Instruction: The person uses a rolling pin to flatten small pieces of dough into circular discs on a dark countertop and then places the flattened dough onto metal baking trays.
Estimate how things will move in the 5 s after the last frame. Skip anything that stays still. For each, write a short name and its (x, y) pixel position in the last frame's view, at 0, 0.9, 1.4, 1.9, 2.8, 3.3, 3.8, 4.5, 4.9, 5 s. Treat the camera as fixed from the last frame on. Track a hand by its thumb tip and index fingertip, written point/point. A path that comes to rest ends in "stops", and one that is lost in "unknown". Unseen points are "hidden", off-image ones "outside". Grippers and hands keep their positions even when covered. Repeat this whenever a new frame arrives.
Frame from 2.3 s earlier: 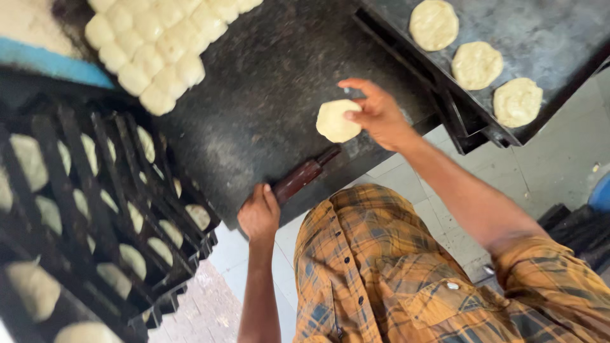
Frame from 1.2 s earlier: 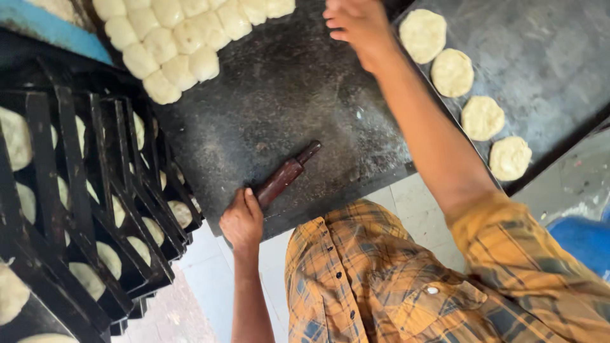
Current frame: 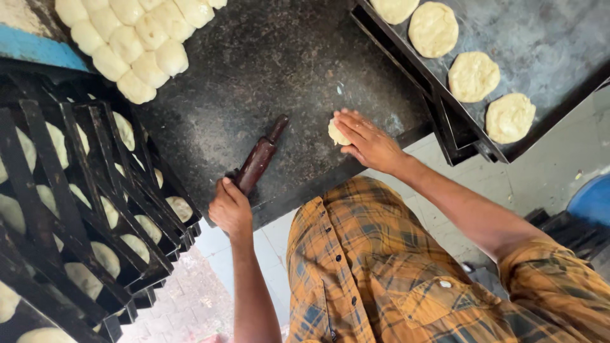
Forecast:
dark wooden rolling pin: (255, 164) (302, 135) (319, 142) (290, 177) (268, 158) (269, 166) (260, 174) (251, 167) stops
pale dough piece: (340, 131) (310, 120) (310, 120) (324, 119) (535, 74) (555, 60) stops
pale dough piece: hidden hidden hidden hidden hidden hidden (205, 7) (277, 97) (308, 135) (306, 136)
left hand: (227, 176)/(228, 179) (267, 139)/(264, 148) (290, 148)/(286, 151) (261, 186)/(258, 187) (246, 168)/(247, 174) (243, 180)/(242, 185) (232, 188)/(233, 190) (225, 184)/(228, 190) stops
right hand: (343, 144)/(333, 120) (335, 113)/(335, 103) (335, 119)/(343, 121) (327, 121)/(328, 105) (573, 79)/(567, 68) (376, 30)/(370, 22) (213, 12)/outside (332, 150)/(326, 137) (321, 137)/(303, 128) (319, 148)/(303, 129)

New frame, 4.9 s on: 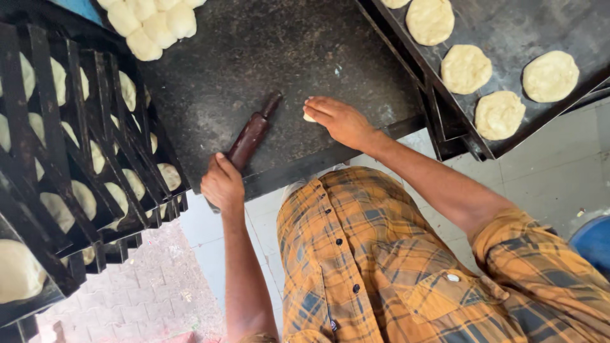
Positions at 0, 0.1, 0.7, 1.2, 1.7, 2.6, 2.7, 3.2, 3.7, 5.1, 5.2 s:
dark wooden rolling pin: (247, 141) (246, 140) (317, 108) (332, 128) (309, 153) (306, 134) (306, 136) (277, 135) (265, 138) (266, 126) (284, 124)
pale dough piece: (311, 114) (310, 114) (325, 99) (325, 99) (330, 108) (523, 39) (522, 41) (551, 11) stops
left hand: (219, 152)/(220, 158) (219, 152)/(220, 158) (280, 98)/(274, 106) (306, 131)/(299, 132) (281, 149)/(277, 150) (279, 132)/(278, 136) (280, 133)/(277, 137) (248, 142)/(246, 146) (233, 147)/(236, 152) (242, 135)/(243, 144) (257, 128)/(255, 136)
right hand: (324, 119)/(307, 106) (320, 128)/(307, 106) (345, 88)/(351, 87) (346, 103)/(354, 104) (336, 105)/(340, 95) (531, 22)/(534, 8) (535, 19)/(536, 7) outside unknown

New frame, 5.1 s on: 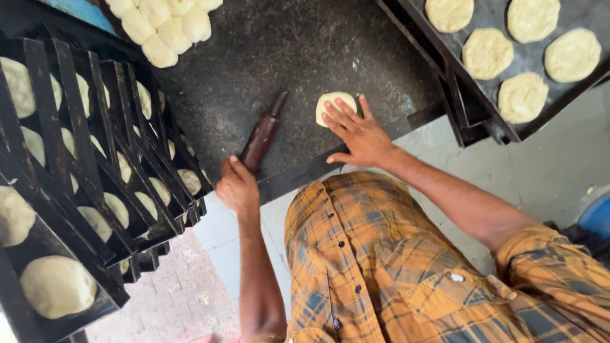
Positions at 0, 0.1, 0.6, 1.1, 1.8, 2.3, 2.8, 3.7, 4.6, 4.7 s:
dark wooden rolling pin: (258, 143) (276, 140) (307, 95) (322, 154) (303, 153) (299, 144) (278, 143) (270, 142) (277, 132) (280, 133)
pale dough piece: (335, 109) (337, 109) (322, 104) (329, 108) (514, 4) outside outside stops
pale dough piece: hidden hidden hidden hidden hidden hidden hidden (362, 103) (344, 102) (345, 104)
left hand: (235, 154)/(237, 162) (249, 146)/(248, 153) (275, 71)/(271, 84) (293, 154)/(287, 158) (276, 155)/(273, 160) (274, 151)/(272, 158) (248, 157)/(249, 164) (244, 151)/(245, 159) (251, 144)/(253, 154) (253, 142)/(256, 153)
right hand: (329, 161)/(323, 113) (336, 153)/(330, 109) (333, 66)/(347, 74) (331, 108)/(333, 101) (513, 3)/outside outside outside (354, 113)/(354, 99) (333, 153)/(330, 106) (334, 152)/(329, 107)

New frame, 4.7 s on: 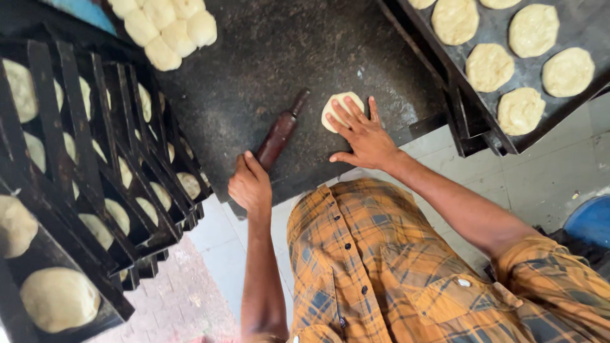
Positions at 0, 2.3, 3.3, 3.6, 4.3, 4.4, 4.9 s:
dark wooden rolling pin: (275, 139) (316, 142) (284, 145) (277, 139) (281, 137) (282, 134) (338, 108)
pale dough piece: (342, 112) outside hidden hidden hidden hidden hidden
pale dough piece: hidden hidden (367, 89) (366, 113) (346, 110) (347, 110) (344, 105)
left hand: (248, 149)/(250, 160) (286, 147)/(284, 154) (253, 154)/(252, 158) (251, 150)/(249, 154) (253, 148)/(252, 153) (256, 146)/(255, 153) (300, 94)/(292, 105)
right hand: (330, 160)/(326, 114) outside (373, 92)/(380, 70) (363, 118)/(361, 102) (341, 151)/(338, 110) (337, 163)/(339, 111) (365, 84)/(368, 88)

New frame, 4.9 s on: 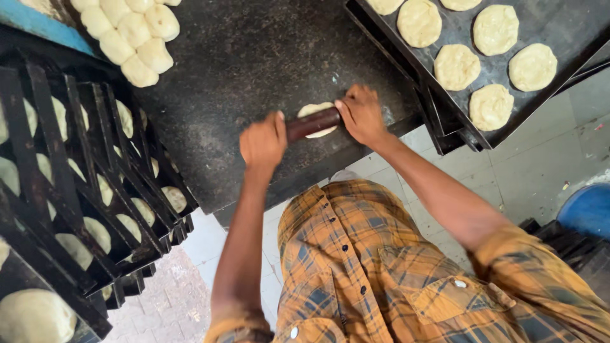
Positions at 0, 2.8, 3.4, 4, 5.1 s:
dark wooden rolling pin: (312, 123) (269, 147) (266, 124) (270, 122) (311, 149)
pale dough piece: (162, 23) (191, 35) (257, 87) (309, 127) (300, 125)
left hand: (273, 112)/(267, 123) (240, 156)/(244, 163) (240, 141)/(242, 148) (242, 135)/(242, 143) (283, 155)/(279, 158)
right hand: (336, 98)/(341, 101) (211, 49)/(201, 20) (333, 136)/(328, 125) (319, 149)/(307, 122) (322, 123)/(327, 118)

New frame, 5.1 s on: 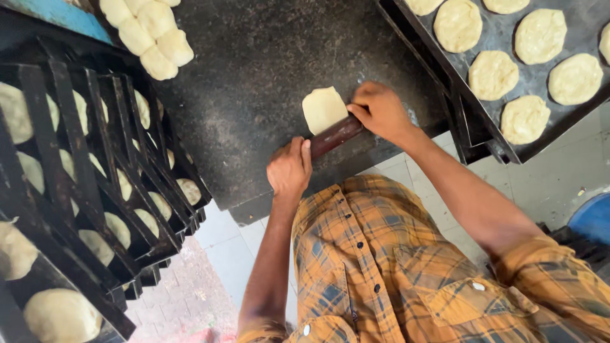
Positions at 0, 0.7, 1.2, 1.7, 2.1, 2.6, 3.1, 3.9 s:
dark wooden rolling pin: (335, 136) (328, 153) (336, 134) (318, 139) (293, 146) (301, 140) (293, 137) (342, 124)
pale dough piece: (324, 111) (444, 100) (602, 25) outside outside outside outside hidden
pale dough piece: (175, 48) (175, 48) (175, 48) (175, 48) (178, 29) (384, 102) (384, 122) (366, 114)
left hand: (306, 141)/(301, 144) (301, 152)/(296, 156) (312, 132)/(309, 138) (287, 143)/(285, 152) (266, 148)/(267, 157) (269, 148)/(268, 155) (264, 146)/(265, 151) (307, 125)/(301, 133)
right hand: (348, 109)/(353, 105) (444, 104)/(451, 69) (596, 34)/(589, 40) outside (177, 32)/(183, 14) (383, 97)/(376, 83) (389, 128)/(377, 111) (394, 105)/(393, 92)

